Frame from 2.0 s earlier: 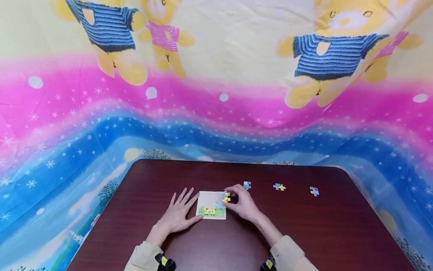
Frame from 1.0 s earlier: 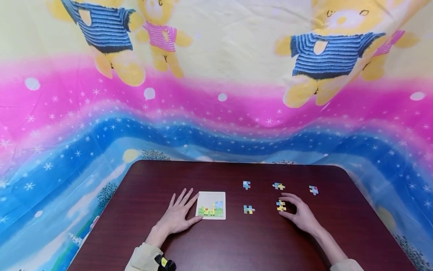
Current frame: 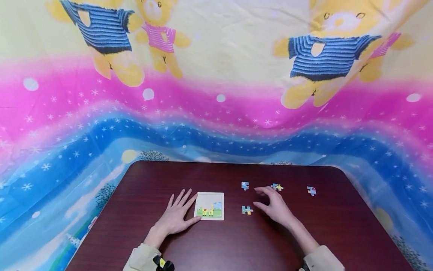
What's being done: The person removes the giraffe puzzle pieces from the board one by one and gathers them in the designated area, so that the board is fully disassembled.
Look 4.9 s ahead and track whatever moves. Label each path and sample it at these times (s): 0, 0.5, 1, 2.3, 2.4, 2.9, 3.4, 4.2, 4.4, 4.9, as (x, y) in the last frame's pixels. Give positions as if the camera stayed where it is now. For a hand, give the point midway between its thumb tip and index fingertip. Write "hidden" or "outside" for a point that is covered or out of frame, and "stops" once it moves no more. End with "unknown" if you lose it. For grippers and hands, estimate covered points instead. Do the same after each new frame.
light blue puzzle piece: (218, 205) (218, 205) (218, 205) (218, 206) (218, 205) (243, 201) (288, 199) (315, 215) stops
right hand: (256, 197) (226, 206) (222, 209) (219, 207) (220, 207) (246, 201) (292, 199) (320, 216) (318, 214) (281, 206)

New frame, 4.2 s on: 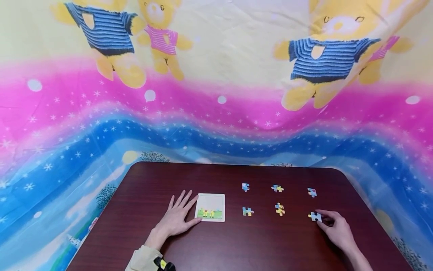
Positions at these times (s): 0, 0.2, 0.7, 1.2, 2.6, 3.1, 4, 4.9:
green and yellow corner puzzle piece: (202, 213) (202, 213) (202, 213) (202, 213) (202, 213) (202, 213) (206, 208) (249, 232)
right hand: (320, 217) (319, 215) (282, 207) (234, 207) (204, 214) (203, 214) (208, 209) (250, 234)

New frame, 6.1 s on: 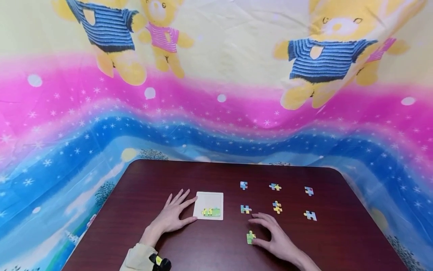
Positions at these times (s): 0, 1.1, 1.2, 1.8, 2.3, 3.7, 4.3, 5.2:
yellow giraffe body puzzle piece: (208, 212) (208, 212) (208, 212) (209, 212) (212, 211) (283, 241) stops
right hand: (251, 232) (210, 217) (210, 217) (212, 214) (214, 213) (286, 242) (247, 213) (219, 212)

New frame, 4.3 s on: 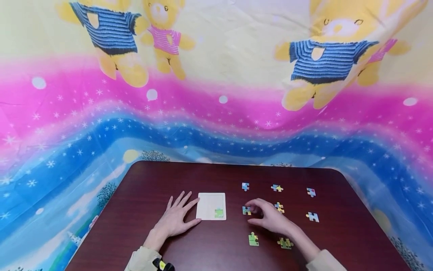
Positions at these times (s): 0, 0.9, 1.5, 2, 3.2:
green corner puzzle piece: (219, 213) (219, 213) (219, 213) (223, 211) (317, 247)
right hand: (249, 214) (221, 214) (219, 215) (224, 213) (316, 247)

